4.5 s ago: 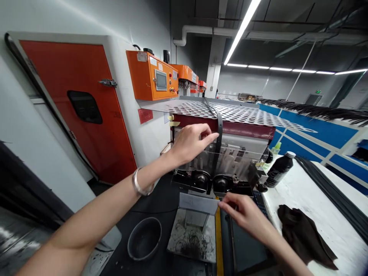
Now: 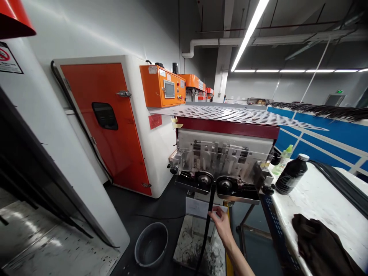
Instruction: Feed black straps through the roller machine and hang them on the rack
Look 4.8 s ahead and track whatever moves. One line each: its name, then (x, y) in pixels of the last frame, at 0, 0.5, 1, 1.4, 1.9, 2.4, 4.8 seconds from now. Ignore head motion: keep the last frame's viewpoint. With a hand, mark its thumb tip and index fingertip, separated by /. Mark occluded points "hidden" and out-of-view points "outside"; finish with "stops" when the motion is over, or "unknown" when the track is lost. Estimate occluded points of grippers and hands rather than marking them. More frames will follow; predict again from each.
black strap: (208, 221) (160, 243) hidden hidden outside outside hidden
right hand: (210, 211)/(210, 212) (155, 251)/(156, 242) unknown

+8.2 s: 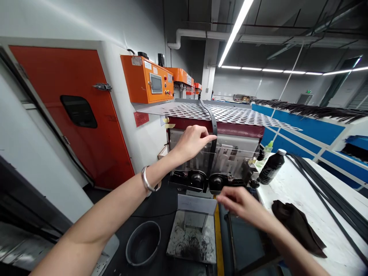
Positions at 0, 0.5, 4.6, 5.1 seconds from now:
black strap: (214, 142) (215, 139) (199, 239) outside
left hand: (216, 137)/(208, 143) (176, 221)/(179, 225) unknown
right hand: (218, 197)/(225, 207) (205, 200)/(205, 198) (201, 219)/(202, 220) outside/(117, 244)

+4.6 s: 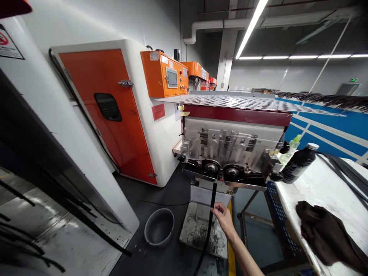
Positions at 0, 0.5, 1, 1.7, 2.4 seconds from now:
black strap: (210, 226) (128, 269) hidden hidden outside
right hand: (212, 208)/(213, 210) (132, 225)/(134, 200) unknown

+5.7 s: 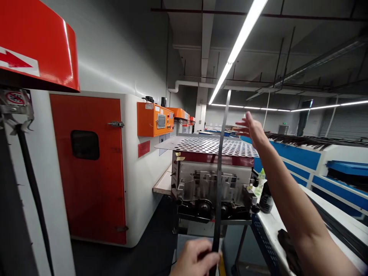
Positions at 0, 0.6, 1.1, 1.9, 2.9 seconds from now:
black strap: (219, 176) (216, 179) (222, 134) (220, 147) (218, 169)
left hand: (218, 256)/(213, 272) (222, 149)/(220, 153) (230, 117)/(228, 120) (225, 136)/(222, 139) outside
right hand: (248, 113)/(238, 121) (214, 193)/(218, 199) (218, 154)/(222, 158) (218, 166)/(223, 171) (214, 235)/(213, 231)

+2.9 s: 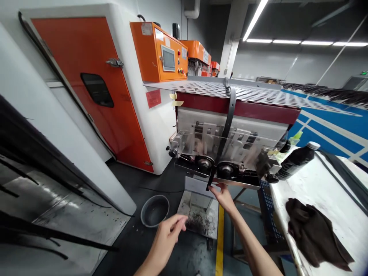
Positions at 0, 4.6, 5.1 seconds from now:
black strap: (228, 124) (85, 275) hidden
right hand: (210, 186)/(210, 182) outside/(86, 265) unknown

